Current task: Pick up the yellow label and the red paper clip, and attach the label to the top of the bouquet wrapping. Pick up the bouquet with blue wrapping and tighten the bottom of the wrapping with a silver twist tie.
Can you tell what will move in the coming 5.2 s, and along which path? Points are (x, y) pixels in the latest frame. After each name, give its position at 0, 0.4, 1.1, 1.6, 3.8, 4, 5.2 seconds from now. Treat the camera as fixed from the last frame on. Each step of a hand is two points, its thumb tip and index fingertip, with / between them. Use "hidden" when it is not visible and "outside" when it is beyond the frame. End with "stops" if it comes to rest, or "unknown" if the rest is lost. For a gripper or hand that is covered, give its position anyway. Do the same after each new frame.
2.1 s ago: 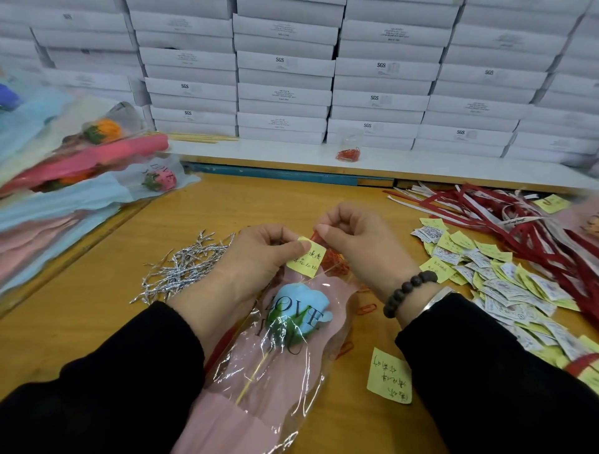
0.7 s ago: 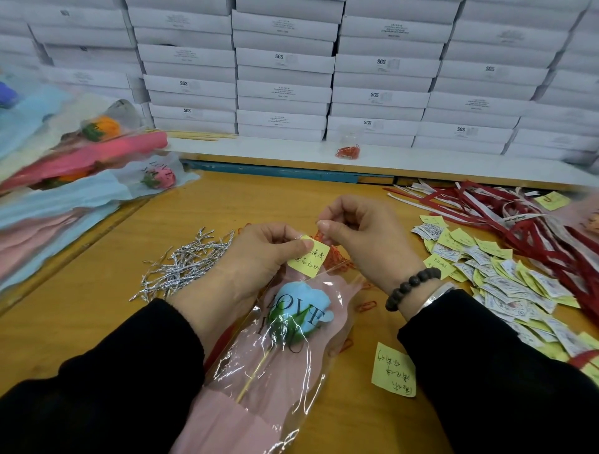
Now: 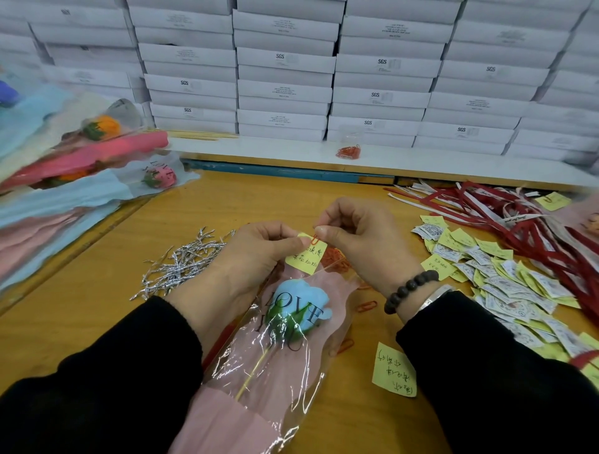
left hand: (312, 242)/(308, 247) (311, 237)/(305, 245) (304, 234)/(296, 242) (305, 237)/(298, 244) unknown
right hand: (311, 228)/(313, 229) (308, 222)/(313, 221) (307, 235)/(306, 227) (307, 238)/(301, 236) unknown

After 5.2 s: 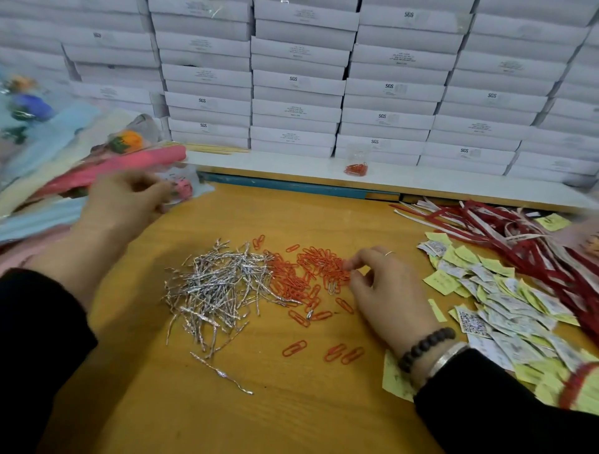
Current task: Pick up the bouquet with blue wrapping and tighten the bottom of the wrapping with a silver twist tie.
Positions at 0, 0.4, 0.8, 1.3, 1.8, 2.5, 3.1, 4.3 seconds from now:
pink rose bouquet in blue wrapping: (61, 214) (61, 214) (166, 213) (272, 212) (359, 246) (336, 291) stops
right hand: (350, 265)/(341, 267) (348, 266)/(338, 269) (347, 266)/(336, 269) (328, 260)/(319, 262) (352, 248)/(352, 261) (336, 265)/(326, 261) (332, 269)/(332, 258) (326, 271)/(326, 259)

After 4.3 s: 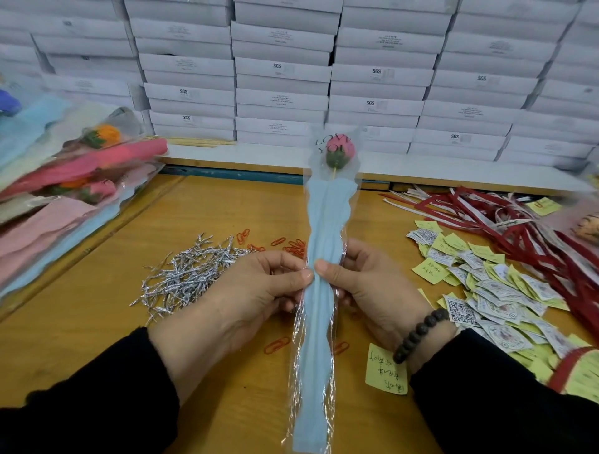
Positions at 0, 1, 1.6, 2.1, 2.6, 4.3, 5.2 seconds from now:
pink rose bouquet in blue wrapping: (321, 281) (319, 283) (316, 279) (318, 275) (317, 276) (274, 250) (293, 258)
left hand: (316, 281)/(313, 278) (317, 282)/(312, 282) (314, 277)/(310, 276) (321, 282)/(318, 280) (328, 273)/(330, 287) (275, 251)/(284, 260) (299, 258)/(308, 259)
right hand: (309, 264)/(309, 251) (312, 256)/(310, 260) (314, 268)/(323, 268) (311, 273)/(313, 271) (307, 274)/(312, 269) (267, 430)/(259, 431) (308, 249)/(309, 252)

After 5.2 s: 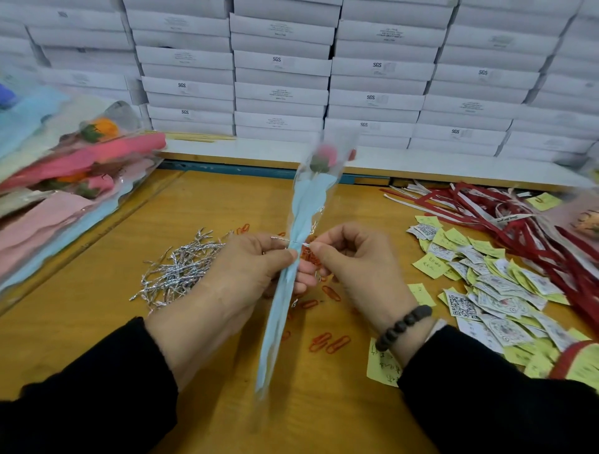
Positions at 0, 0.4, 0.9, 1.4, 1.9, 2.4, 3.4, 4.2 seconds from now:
pink rose bouquet in blue wrapping: (294, 253) (300, 254) (299, 255) (303, 255) (304, 256) (305, 259) (300, 262) (295, 263)
silver twist tie: (298, 243) (297, 245) (300, 248) (305, 252) (306, 253) (311, 257) stops
left hand: (300, 253)/(309, 254) (309, 257)/(318, 254) (303, 238)/(313, 261) (305, 243)/(316, 260) (303, 242)/(311, 259) (312, 251)/(313, 256) (308, 250)/(308, 257) (302, 246)/(300, 255)
right hand: (309, 243)/(310, 246) (308, 242)/(312, 248) (300, 248)/(310, 256) (302, 254)/(312, 256) (303, 256)/(313, 253) (312, 253)/(311, 254) (318, 260)/(316, 263) (305, 264)/(302, 257)

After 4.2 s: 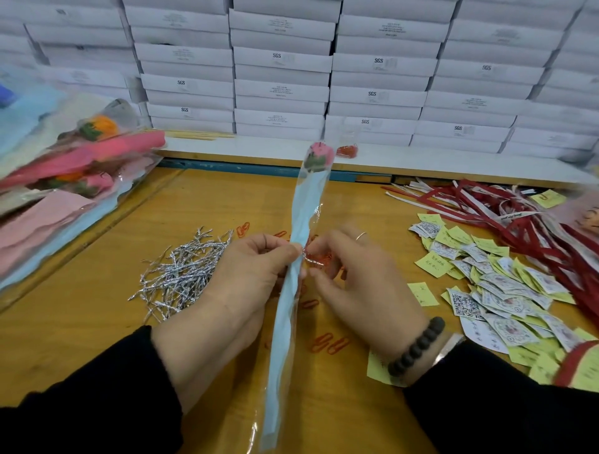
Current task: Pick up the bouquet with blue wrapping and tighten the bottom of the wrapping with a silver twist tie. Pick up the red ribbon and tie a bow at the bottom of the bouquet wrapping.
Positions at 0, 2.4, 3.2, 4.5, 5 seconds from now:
pink rose bouquet in blue wrapping: (296, 262) hidden hidden (319, 272) (320, 275)
silver twist tie: (311, 259) hidden hidden (322, 259) (319, 272)

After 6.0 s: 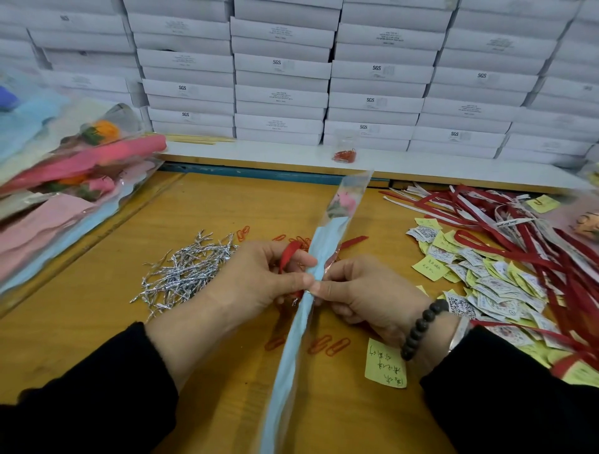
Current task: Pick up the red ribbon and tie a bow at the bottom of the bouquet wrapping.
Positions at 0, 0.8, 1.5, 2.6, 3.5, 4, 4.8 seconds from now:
pink rose bouquet in blue wrapping: (310, 290) (318, 306) (316, 307) (314, 309) stops
red ribbon: (294, 257) (311, 278) (345, 252) (327, 280) (310, 270) (307, 276) (313, 271)
left hand: (315, 281)/(318, 266) (320, 301)/(327, 289) (318, 302)/(328, 292) (322, 296)/(327, 250) (317, 265)/(325, 223) (307, 256)/(288, 283) (315, 265)/(295, 291)
right hand: (299, 284)/(315, 303) (311, 314)/(328, 295) (361, 209)/(358, 213) (321, 263)/(321, 262) (313, 277)/(309, 284) (323, 276)/(305, 283) (309, 272)/(322, 284)

